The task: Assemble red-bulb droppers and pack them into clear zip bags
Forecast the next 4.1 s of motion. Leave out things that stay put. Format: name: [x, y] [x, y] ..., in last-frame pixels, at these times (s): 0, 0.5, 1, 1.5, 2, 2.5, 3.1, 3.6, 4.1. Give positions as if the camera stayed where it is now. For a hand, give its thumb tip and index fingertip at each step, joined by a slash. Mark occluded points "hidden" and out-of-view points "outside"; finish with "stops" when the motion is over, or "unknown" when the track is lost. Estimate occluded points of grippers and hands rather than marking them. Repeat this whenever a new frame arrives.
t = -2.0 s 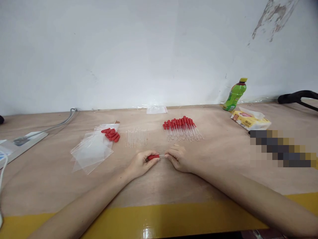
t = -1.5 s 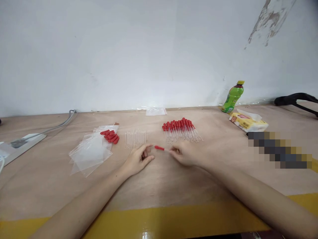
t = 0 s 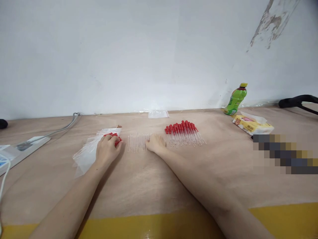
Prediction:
red rubber bulb: hidden hidden [155, 158] [157, 155] [157, 161] [158, 164] [176, 122] hidden hidden
clear dropper tube: hidden [157, 133] [173, 152] [168, 157] [168, 161] [168, 163] [179, 129] hidden hidden
left hand: [122, 141]/[119, 142] [128, 142]/[127, 145] [159, 159]/[160, 160] [159, 157]/[160, 155] [162, 163]/[163, 163] [163, 166]/[165, 164] [157, 161]/[160, 154] [155, 158]/[158, 154] [128, 141]/[126, 142]
right hand: [147, 141]/[150, 142] [159, 138]/[160, 140] [178, 154]/[176, 155] [173, 161]/[171, 162] [173, 161]/[171, 163] [170, 162]/[171, 166] [179, 130]/[181, 135] [167, 133]/[171, 136] [162, 139]/[167, 134]

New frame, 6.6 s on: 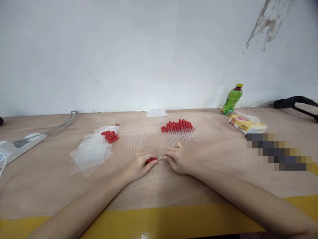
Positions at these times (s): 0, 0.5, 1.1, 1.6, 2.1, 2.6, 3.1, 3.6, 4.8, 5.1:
red rubber bulb: [152, 160] [153, 158] [177, 121] hidden hidden hidden hidden hidden hidden hidden
clear dropper tube: [162, 158] [161, 157] [179, 127] hidden hidden hidden hidden hidden hidden hidden
pile of red rubber bulbs: [110, 136] [110, 136] [114, 136] [116, 136] [129, 136] stops
stack of clear zip bags: [92, 151] [92, 151] [92, 151] [92, 146] [104, 144] [103, 146] [107, 148] stops
red rubber bulb: hidden hidden hidden hidden hidden [124, 131] [149, 157] [153, 153] [154, 157] [154, 159]
clear dropper tube: hidden hidden hidden hidden hidden [161, 134] [170, 144] [164, 153] [164, 155] [163, 158]
left hand: [157, 161]/[158, 161] [156, 159]/[159, 159] [120, 133]/[118, 130] [123, 135]/[121, 134] [136, 136]/[135, 135] [131, 129]/[132, 127] [156, 159]/[159, 150] [156, 154]/[155, 155] [158, 159]/[159, 159] [158, 160]/[159, 160]
right hand: [165, 157]/[166, 160] [163, 157]/[163, 162] [180, 126]/[182, 131] [164, 133]/[166, 136] [152, 136]/[156, 139] [161, 135]/[162, 138] [175, 146]/[172, 146] [169, 156]/[166, 155] [169, 155]/[169, 158] [166, 157]/[166, 161]

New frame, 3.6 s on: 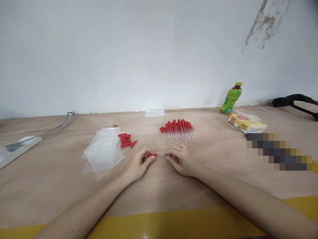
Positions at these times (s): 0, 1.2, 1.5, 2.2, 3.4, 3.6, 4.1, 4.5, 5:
red rubber bulb: [152, 155] [153, 159] [153, 161] [168, 123] hidden hidden hidden hidden hidden
clear dropper tube: [163, 155] [163, 157] [162, 160] [173, 131] hidden hidden hidden hidden hidden
red rubber bulb: [133, 144] [133, 144] [133, 144] [133, 144] [152, 156] [153, 154] [152, 153] [153, 158] [153, 163]
clear dropper tube: hidden hidden hidden hidden [165, 146] [164, 151] [163, 153] [163, 157] [163, 160]
left hand: [155, 156]/[154, 157] [157, 161]/[158, 160] [157, 163]/[158, 162] [137, 146]/[135, 142] [154, 157]/[156, 157] [155, 156]/[156, 155] [154, 155]/[154, 154] [157, 159]/[158, 160] [158, 164]/[159, 164]
right hand: [169, 158]/[165, 157] [168, 157]/[168, 160] [165, 159]/[165, 163] [174, 133]/[174, 136] [171, 148]/[169, 148] [171, 154]/[167, 153] [169, 157]/[166, 156] [169, 158]/[164, 159] [168, 160]/[165, 162]

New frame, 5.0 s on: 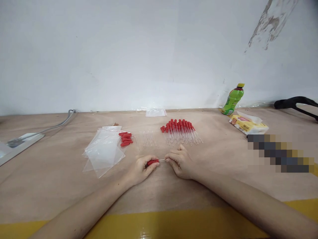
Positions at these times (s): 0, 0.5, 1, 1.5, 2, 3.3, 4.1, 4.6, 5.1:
red rubber bulb: [153, 162] [153, 161] [165, 131] [163, 129] hidden hidden hidden hidden hidden
clear dropper tube: [163, 160] [161, 161] [171, 139] hidden hidden hidden hidden hidden hidden
red rubber bulb: hidden hidden hidden [143, 160] [144, 159] [154, 152] [154, 160] [155, 163] [165, 135]
clear dropper tube: hidden hidden hidden hidden [153, 139] [163, 152] [163, 159] [164, 161] [171, 142]
left hand: [158, 164]/[159, 164] [157, 163]/[159, 161] [152, 158]/[153, 158] [152, 160]/[149, 162] [151, 158]/[149, 159] [156, 154]/[158, 154] [158, 161]/[160, 162] [159, 165]/[161, 163] [151, 157]/[153, 151]
right hand: [168, 160]/[165, 162] [164, 160]/[163, 167] [170, 140]/[171, 143] [165, 131]/[169, 135] [155, 136]/[158, 139] [170, 157]/[167, 155] [170, 159]/[166, 159] [167, 161]/[171, 166] [172, 145]/[172, 149]

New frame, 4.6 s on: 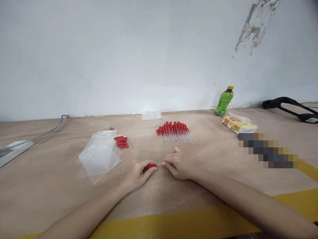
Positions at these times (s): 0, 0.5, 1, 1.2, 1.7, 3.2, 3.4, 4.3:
red rubber bulb: [151, 166] [161, 137] [159, 132] [159, 132] hidden hidden hidden hidden
clear dropper tube: [160, 164] [167, 145] hidden hidden hidden hidden hidden hidden
red rubber bulb: hidden hidden hidden hidden [121, 146] [149, 156] [149, 159] [150, 161]
clear dropper tube: hidden hidden hidden hidden [145, 140] [159, 157] [158, 159] [160, 161]
left hand: [156, 167]/[158, 166] [147, 161]/[150, 154] [147, 161]/[150, 160] [147, 161]/[150, 161] [125, 145]/[126, 145] [152, 158]/[153, 158] [152, 160]/[153, 161] [153, 164]/[155, 162]
right hand: [164, 163]/[168, 169] [168, 147]/[168, 152] [162, 133]/[165, 138] [162, 133]/[165, 138] [148, 136]/[150, 138] [165, 160]/[165, 161] [165, 161]/[165, 162] [165, 159]/[167, 168]

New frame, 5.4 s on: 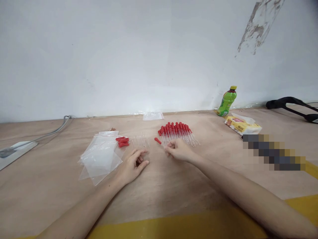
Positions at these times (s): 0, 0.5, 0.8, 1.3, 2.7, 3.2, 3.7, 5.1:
red rubber bulb: [158, 141] [156, 133] [156, 133] [153, 133] stops
clear dropper tube: [165, 148] hidden hidden hidden [154, 142] [154, 142] [154, 142] hidden
red rubber bulb: hidden hidden hidden [121, 146] [148, 157] [150, 165] [150, 168] hidden
clear dropper tube: hidden hidden hidden [145, 144] [158, 158] [160, 163] [160, 166] hidden
left hand: [148, 160]/[149, 152] [148, 162]/[151, 160] [148, 162]/[150, 160] [125, 144]/[127, 143] [152, 159]/[153, 159] [154, 166]/[157, 167] [155, 169]/[159, 168] [127, 150]/[131, 145]
right hand: [165, 148]/[167, 154] [157, 137]/[161, 139] [156, 136]/[160, 139] [149, 141]/[149, 141] [165, 161]/[163, 161] [168, 162]/[164, 163] [164, 165]/[165, 171] [145, 140]/[148, 141]

